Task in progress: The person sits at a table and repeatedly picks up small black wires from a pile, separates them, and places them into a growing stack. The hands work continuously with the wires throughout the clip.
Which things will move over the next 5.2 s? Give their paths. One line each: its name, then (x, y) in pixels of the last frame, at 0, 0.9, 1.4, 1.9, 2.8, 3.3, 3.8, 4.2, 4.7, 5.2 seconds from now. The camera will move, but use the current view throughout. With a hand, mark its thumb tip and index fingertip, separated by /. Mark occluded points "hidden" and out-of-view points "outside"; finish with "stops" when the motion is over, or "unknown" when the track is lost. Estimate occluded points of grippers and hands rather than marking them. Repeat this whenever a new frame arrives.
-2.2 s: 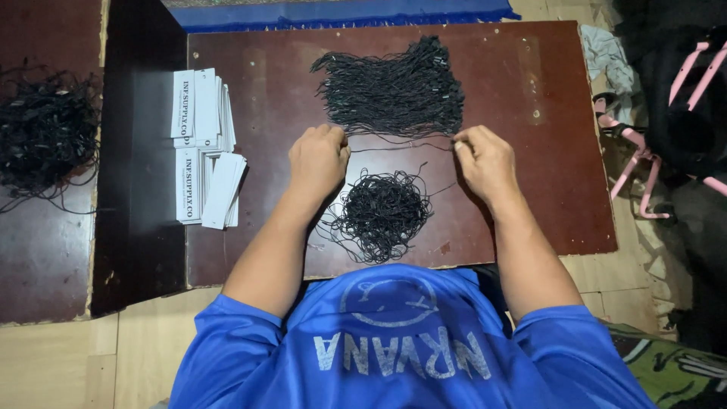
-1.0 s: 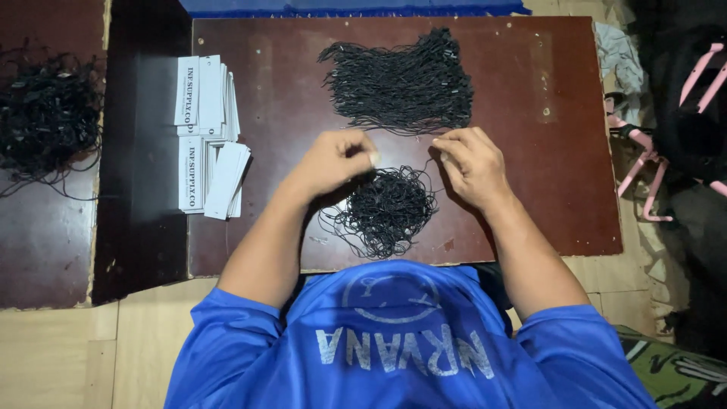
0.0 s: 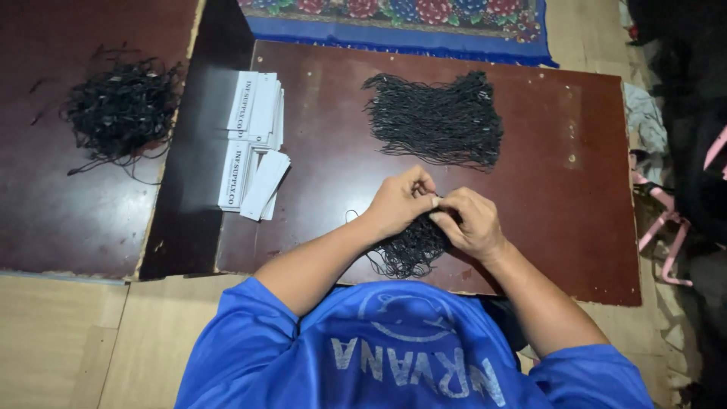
thin black wire: (437, 202) (460, 190) (451, 174) (425, 174) (432, 183) (439, 188) (436, 168) stops
left hand: (437, 202)/(433, 190) (428, 207)/(432, 205) (401, 174)/(402, 176) (381, 156)/(381, 155) (375, 169)/(375, 166) (390, 180)/(390, 174) (380, 171)/(380, 168) (388, 171)/(388, 167) (416, 213)/(416, 191) (409, 211)/(411, 200)
right hand: (434, 212)/(439, 202) (501, 173)/(491, 171) (513, 169)/(508, 166) (476, 193)/(463, 187) (490, 183)/(487, 178) (495, 189)/(488, 185) (498, 186)/(488, 182) (492, 186)/(483, 182) (449, 229)/(459, 219) (449, 221)/(451, 210)

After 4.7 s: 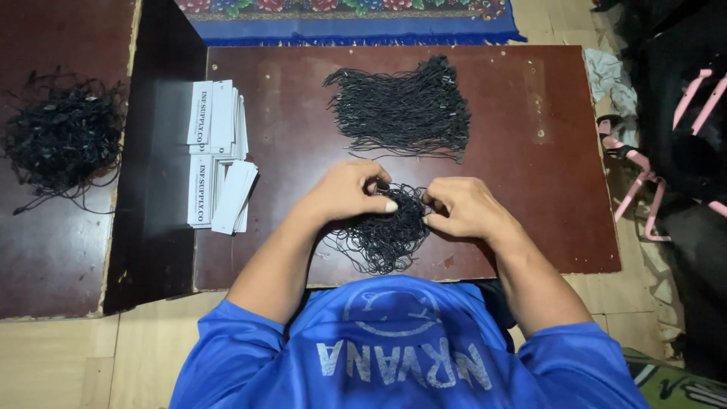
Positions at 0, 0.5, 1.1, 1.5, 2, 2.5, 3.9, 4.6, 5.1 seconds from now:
left hand: (391, 206)/(389, 183) (385, 204)/(386, 192) (383, 198)/(386, 191) (391, 196)/(399, 186) (403, 209)/(403, 194) (405, 201)/(411, 191) (396, 203)/(391, 196) (378, 176)/(386, 168) (399, 201)/(398, 190)
right hand: (427, 217)/(434, 207) (425, 210)/(426, 199) (430, 197)/(427, 194) (414, 202)/(418, 192) (423, 199)/(422, 192) (413, 202)/(411, 194) (405, 201)/(405, 193) (428, 187)/(422, 182) (412, 193)/(418, 192)

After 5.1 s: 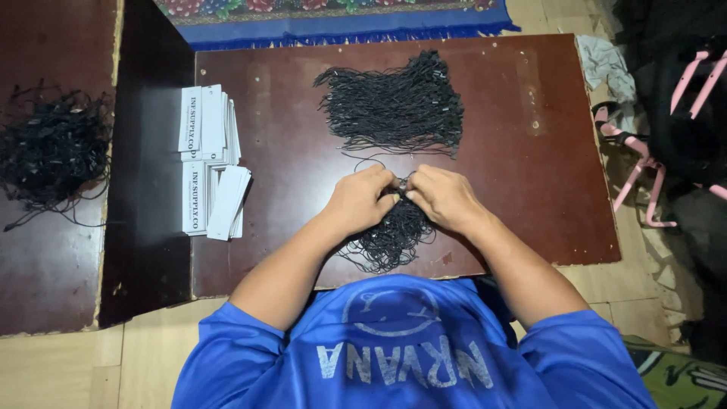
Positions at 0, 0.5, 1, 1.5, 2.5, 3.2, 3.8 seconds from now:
thin black wire: (386, 168) (383, 171) (386, 171) (390, 177) (409, 177) (392, 170) (408, 191)
left hand: (395, 199)/(393, 188) (398, 201)/(394, 189) (410, 209)/(412, 176) (408, 203)/(408, 194) (415, 203)/(412, 162) (370, 163)/(376, 172) (398, 200)/(383, 206)
right hand: (408, 191)/(414, 189) (420, 185)/(412, 184) (413, 192)/(416, 191) (417, 189)/(411, 187) (426, 180)/(424, 181) (419, 181)/(423, 183) (427, 190)/(426, 191)

